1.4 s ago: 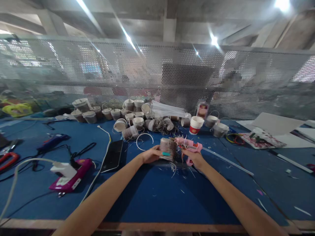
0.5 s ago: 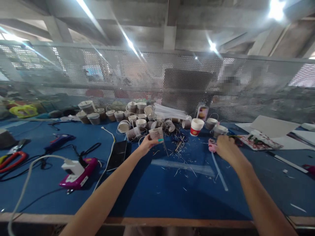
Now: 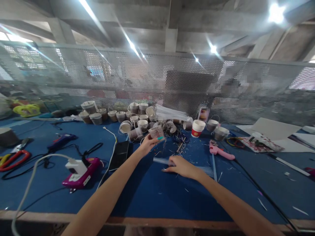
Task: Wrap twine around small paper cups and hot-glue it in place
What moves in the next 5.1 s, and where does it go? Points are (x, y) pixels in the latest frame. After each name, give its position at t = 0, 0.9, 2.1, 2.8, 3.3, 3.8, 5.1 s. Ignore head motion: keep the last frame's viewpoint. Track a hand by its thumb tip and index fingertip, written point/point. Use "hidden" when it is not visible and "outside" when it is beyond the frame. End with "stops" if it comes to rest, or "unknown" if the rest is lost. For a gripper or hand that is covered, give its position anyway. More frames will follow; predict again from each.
twine-wrapped paper cup: (157, 134) (168, 144) (168, 145) (168, 146) (172, 149) (171, 151) (175, 152)
sheer white ribbon strip: (166, 162) (183, 144) (199, 142) (200, 142) (202, 143) (182, 147) (183, 142)
left hand: (159, 139)/(157, 134) (167, 154)/(165, 142) (167, 148)/(165, 144) (169, 150)/(164, 145) (169, 145)/(168, 144) (168, 142)/(166, 143) (170, 144)/(170, 146)
right hand: (164, 171)/(172, 166) (182, 144)/(185, 149) (179, 149)/(180, 149) (177, 147)/(178, 148) (179, 147)/(180, 150) (179, 149)/(181, 152) (183, 145)/(184, 151)

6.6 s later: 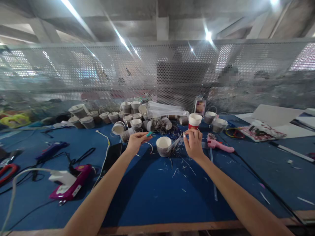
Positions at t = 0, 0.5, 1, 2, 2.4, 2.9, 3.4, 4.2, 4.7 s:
sheer white ribbon strip: (177, 142) (177, 142) (177, 142) (177, 142) (179, 142) (175, 145) (174, 145) (171, 149) (169, 140)
left hand: (149, 135)/(149, 134) (151, 137)/(150, 134) (151, 135)/(150, 134) (150, 135)/(151, 138) (146, 132)/(146, 123) (135, 129)/(150, 123) (164, 156)/(162, 130) (164, 148)/(162, 137) (150, 132)/(164, 137)
right hand: (185, 137)/(185, 136) (185, 137)/(185, 135) (186, 137)/(185, 136) (184, 137)/(184, 135) (184, 138)/(184, 136) (182, 141)/(181, 134) (183, 141)/(182, 132) (171, 149)/(175, 153) (174, 141)/(177, 149)

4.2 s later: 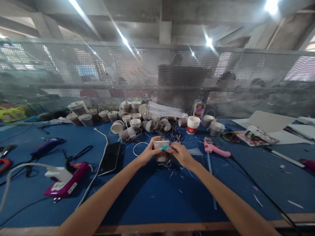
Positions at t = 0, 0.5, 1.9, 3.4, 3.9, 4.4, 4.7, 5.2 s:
twine-wrapped paper cup: (162, 150) (163, 148) (166, 145) (167, 146) stops
sheer white ribbon strip: (170, 149) (168, 141) (170, 139) (171, 142) stops
left hand: (162, 148)/(161, 138) (149, 132)/(163, 138) (151, 137)/(153, 136) (159, 142)/(163, 132) stops
right hand: (169, 150)/(173, 154) (173, 141)/(175, 150) (175, 140)/(174, 149) (175, 141)/(178, 149) stops

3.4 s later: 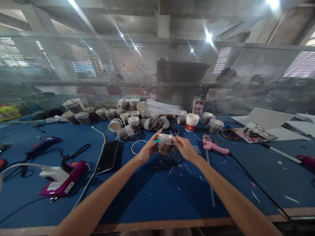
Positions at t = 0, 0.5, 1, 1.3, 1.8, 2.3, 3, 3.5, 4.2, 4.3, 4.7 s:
sheer white ribbon strip: (169, 140) (169, 140) (169, 140) (169, 140) (169, 141) (169, 141) (169, 140) (169, 139) (166, 146) (166, 147) (168, 139)
left hand: (157, 141)/(161, 130) (157, 139)/(162, 131) (158, 141)/(161, 130) (159, 143)/(161, 130) (158, 141)/(162, 131) (155, 137)/(161, 130) (165, 152)/(164, 134) (159, 149)/(164, 142) (168, 157)/(165, 141) (168, 156)/(165, 141) (167, 151)/(168, 143)
right hand: (173, 139)/(176, 147) (174, 139)/(176, 147) (174, 138)/(174, 145) (174, 138)/(175, 146) (173, 139)/(176, 147) (174, 139)/(176, 146) (173, 140)/(176, 146) (172, 141)/(177, 145) (169, 147)/(171, 147) (168, 147)/(171, 147) (174, 139)/(174, 132)

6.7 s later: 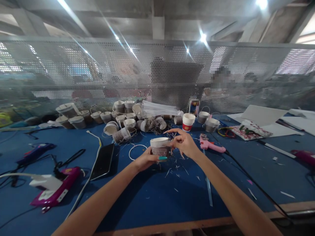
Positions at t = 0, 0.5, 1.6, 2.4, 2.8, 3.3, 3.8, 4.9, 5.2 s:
twine-wrapped paper cup: (160, 148) (157, 146) (156, 145) (156, 147) (154, 149) (153, 150) (153, 150) (163, 151) (164, 151)
sheer white ribbon strip: (165, 144) (164, 139) (164, 138) (162, 141) (159, 144) (158, 146) (157, 142) (163, 144) (165, 145)
left hand: (162, 159)/(167, 145) (152, 153)/(160, 145) (156, 152)/(162, 147) (154, 158)/(164, 150) (149, 159)/(158, 158) (146, 155)/(159, 158) unknown
right hand: (169, 144)/(167, 133) (172, 136)/(173, 133) (173, 136)/(174, 133) (169, 138)/(172, 143) (164, 140)/(169, 145) (162, 143)/(164, 141) (163, 142)/(157, 143) (163, 145)/(167, 134) (163, 145)/(168, 134)

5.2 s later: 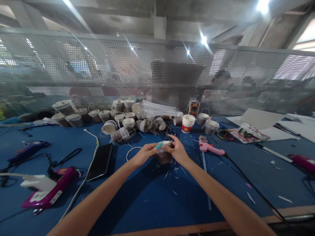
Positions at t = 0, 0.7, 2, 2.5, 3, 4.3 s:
left hand: (160, 149)/(162, 151) (149, 141)/(146, 145) (147, 138)/(145, 143) (146, 138)/(144, 145) unknown
right hand: (163, 147)/(167, 135) (165, 144)/(168, 136) (166, 142)/(169, 137) stops

